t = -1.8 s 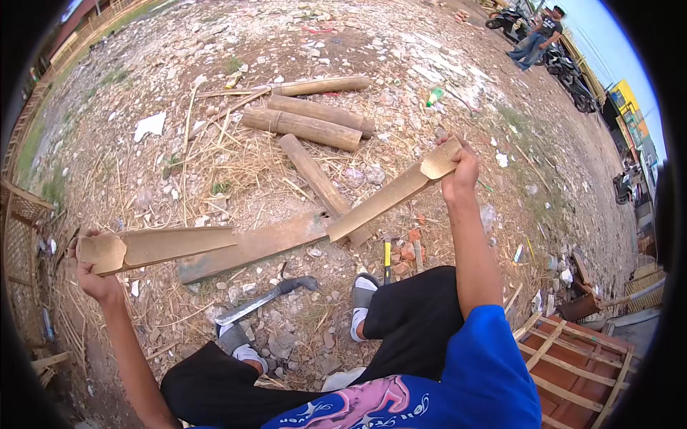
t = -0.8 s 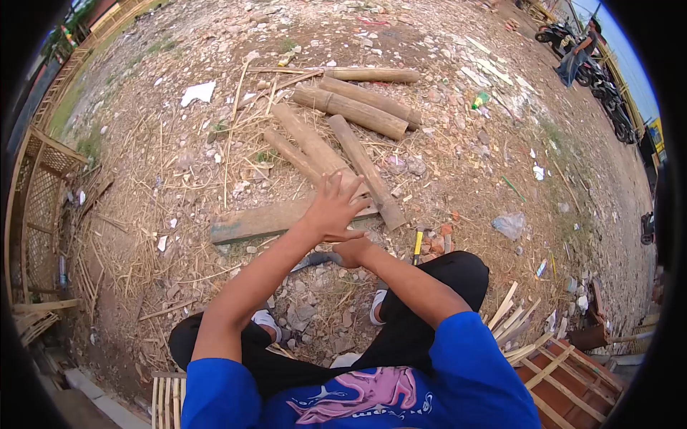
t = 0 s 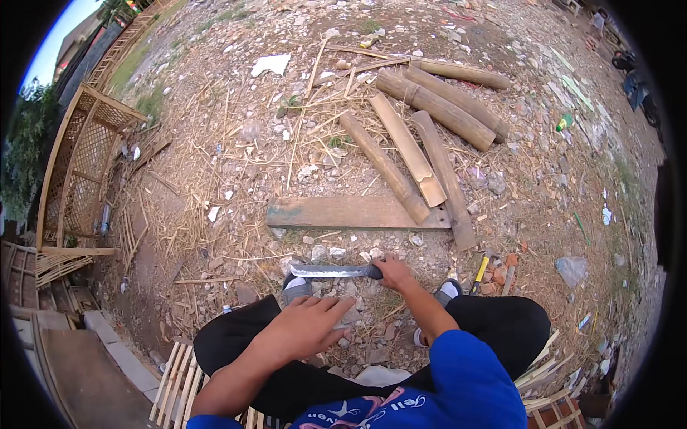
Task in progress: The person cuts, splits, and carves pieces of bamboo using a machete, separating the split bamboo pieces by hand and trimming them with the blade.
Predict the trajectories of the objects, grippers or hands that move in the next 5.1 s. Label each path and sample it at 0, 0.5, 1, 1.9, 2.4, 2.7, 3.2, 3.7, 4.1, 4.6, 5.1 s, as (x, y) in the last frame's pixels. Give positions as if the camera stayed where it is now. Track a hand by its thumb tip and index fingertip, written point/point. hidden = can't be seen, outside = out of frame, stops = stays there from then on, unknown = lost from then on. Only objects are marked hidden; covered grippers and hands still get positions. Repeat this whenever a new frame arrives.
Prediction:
machete with black wrapped handle: (348, 271) (376, 233) (386, 248) (325, 287) (339, 283) (340, 284) (341, 281) (344, 274) (341, 278) (335, 269) (323, 261)
left hand: (347, 331)/(353, 299) (351, 328)/(356, 294) (270, 241)/(292, 216) (279, 226)/(310, 224) (315, 231)/(340, 233) (317, 229)/(339, 236) (318, 229)/(339, 238) (329, 231)/(345, 235) (334, 233)/(341, 245) (301, 227)/(330, 241) (283, 223)/(333, 232)
right hand: (382, 280)/(374, 262) (418, 225)/(408, 209) (411, 304)/(426, 267) (342, 331)/(353, 301) (345, 327)/(351, 302) (344, 327)/(352, 306) (347, 323)/(356, 306) (349, 314)/(356, 295) (348, 315)/(355, 296) (342, 306)/(349, 292) (340, 309)/(340, 305)

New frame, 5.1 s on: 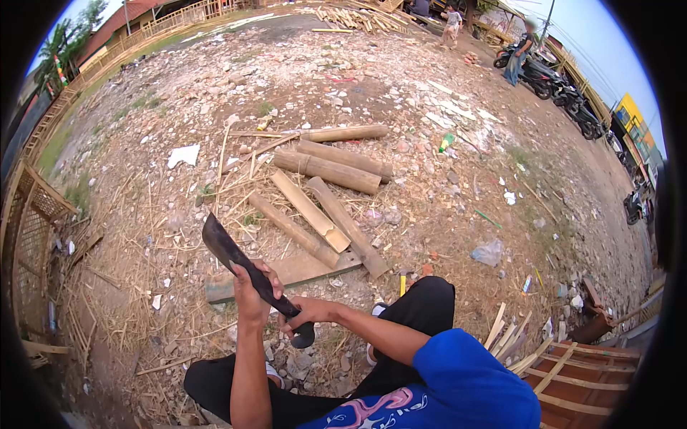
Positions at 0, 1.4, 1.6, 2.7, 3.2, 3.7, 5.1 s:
machete with black wrapped handle: (261, 284) (318, 269) (313, 257) (297, 245) (296, 222) (296, 225) (313, 243)
left hand: (231, 265)/(263, 268) (296, 285)/(290, 273) (319, 324)/(308, 303) (318, 345)/(312, 319) (319, 349)/(314, 321) (335, 353)/(329, 323) (317, 346)/(311, 317)
right hand: (285, 331)/(285, 330) (322, 295)/(326, 295) (314, 280)/(316, 281) (289, 261)/(292, 264) (289, 252)/(291, 259) (292, 250)/(294, 256) (293, 261)/(294, 264)

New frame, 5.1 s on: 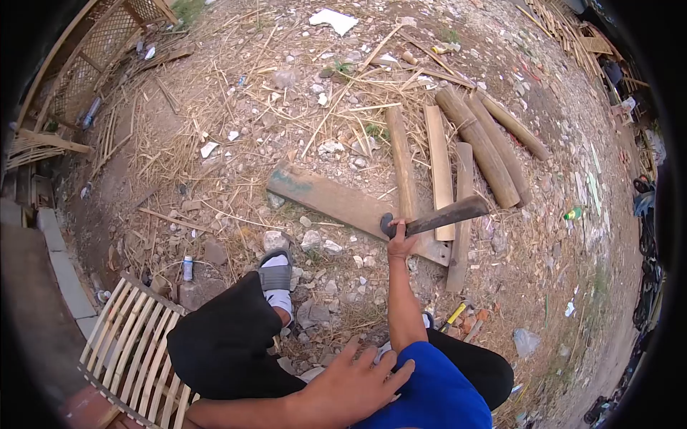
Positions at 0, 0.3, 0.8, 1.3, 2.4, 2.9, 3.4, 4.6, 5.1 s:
machete with black wrapped handle: (434, 221) (440, 172) (421, 192) (460, 169) (427, 191) (391, 243) (358, 281) (364, 291) (364, 291)
narrow split bamboo piece: (403, 166) (403, 166) (403, 166) (403, 166) (403, 166) (403, 166) (403, 166) (449, 164) (445, 166)
wide half-round bamboo section: (463, 225) (463, 225) (463, 225) (463, 225) (463, 225) (463, 225) (463, 225) (463, 225) (464, 205)
left hand: (389, 397)/(412, 363) (385, 396)/(405, 366) (383, 391)/(405, 366) (380, 395)/(405, 370) (389, 394)/(410, 365) (393, 403)/(410, 378) (395, 403)/(412, 376) (407, 407)/(425, 374) (396, 409)/(423, 375)
right hand: (400, 221)/(397, 224) (410, 196)/(405, 201) (387, 214)/(387, 217) (406, 191)/(411, 190) (388, 209)/(388, 210) (378, 271)/(382, 273) (372, 298)/(389, 294) (481, 226)/(488, 221) (450, 227)/(464, 216)

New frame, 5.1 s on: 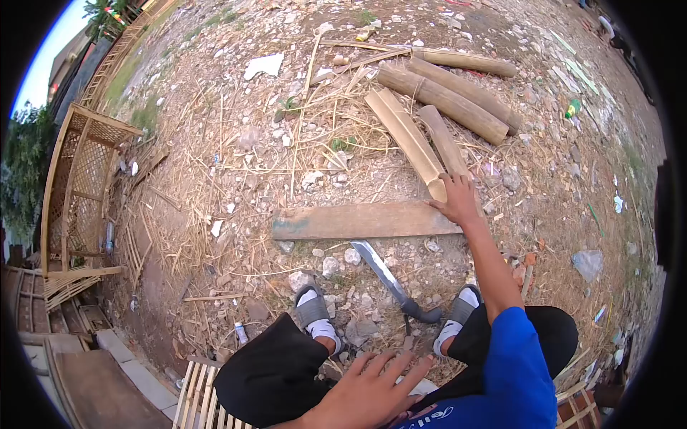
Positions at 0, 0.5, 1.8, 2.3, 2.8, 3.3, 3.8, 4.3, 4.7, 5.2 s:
machete with black wrapped handle: (395, 290) (395, 290) (395, 290) (395, 290) (395, 290) (395, 290) (395, 290) (395, 289) (407, 292) (478, 278)
narrow split bamboo piece: (404, 142) (385, 163) stops
wide half-round bamboo section: (454, 164) (454, 163) (492, 145) (446, 169) (347, 205) (365, 224) (358, 203) (346, 194) (338, 180) (348, 181)
left hand: (411, 402)/(428, 361) (409, 386)/(418, 348) (415, 402)/(424, 367) (390, 356)/(382, 316) (317, 266)/(262, 221) (320, 257)/(298, 222) (325, 227)/(295, 165) (300, 186)/(281, 164) (279, 170)/(260, 150) (300, 180)/(286, 161)
right hand: (438, 195)/(446, 177) (460, 216)/(483, 198) (546, 171)/(548, 165) (481, 126)/(467, 112) (301, 191)/(294, 168) (360, 271)/(363, 211) (393, 232)/(403, 193) (401, 320)/(411, 296) (415, 326)/(433, 303) (444, 373)/(468, 339)

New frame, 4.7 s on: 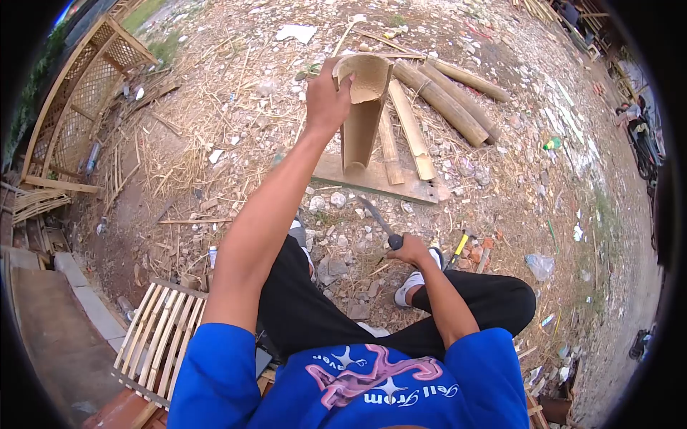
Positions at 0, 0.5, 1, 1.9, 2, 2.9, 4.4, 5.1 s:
machete with black wrapped handle: (385, 227) (457, 165) (392, 105) (392, 104) (391, 104) (390, 110) (404, 114) (451, 95)
wide half-round bamboo section: (363, 113) (367, 120) (369, 129) (371, 131) (370, 132) (374, 129) (383, 133) (409, 122)
left hand: (353, 75)/(343, 62) (361, 86)/(353, 76) (366, 91)/(354, 79) (368, 94)/(355, 83) (369, 93)/(351, 78) (382, 102)/(369, 89) (399, 102)/(386, 86) (413, 86)/(407, 76)
right hand: (389, 256)/(405, 243) (434, 234)/(449, 212) (381, 162)/(394, 142) (378, 160)/(390, 142) (378, 160)/(389, 142) (375, 164)/(389, 144) (388, 158)/(399, 142) (414, 144)/(428, 133)

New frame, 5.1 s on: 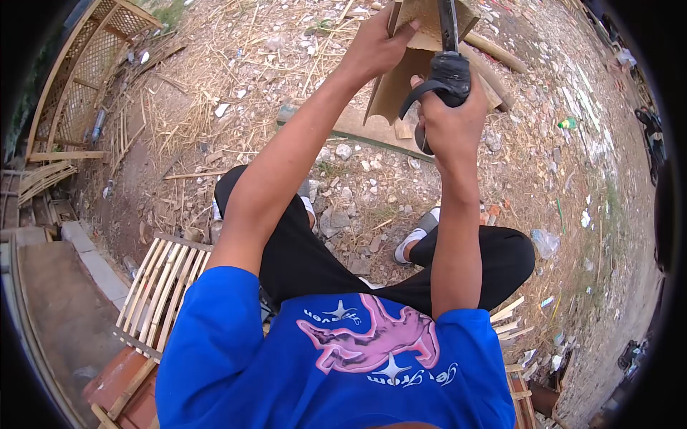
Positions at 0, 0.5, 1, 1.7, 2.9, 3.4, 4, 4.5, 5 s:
machete with black wrapped handle: (449, 27) (435, 65) (456, 32) (428, 69) (427, 69) (492, 36) (420, 62) (442, 54) (416, 63)
wide half-round bamboo section: (411, 62) (410, 93) (422, 58) (405, 94) (401, 91) (434, 50) (396, 85) (409, 78) (392, 84)
left hand: (417, 29)/(412, 21) (421, 100)/(405, 62) (416, 50)/(406, 24) (388, 98)/(388, 73) (384, 111)/(375, 78) (408, 60)/(403, 38) (379, 98)/(375, 74) (384, 86)/(384, 68) (378, 99)/(365, 63)
right hand: (415, 82)/(430, 72) (410, 121)/(419, 108) (413, 97)/(429, 85) (402, 125)/(412, 112) (406, 129)/(417, 118) (450, 107)/(463, 91) (403, 120)/(412, 112) (420, 117)/(427, 105) (402, 121)/(410, 111)

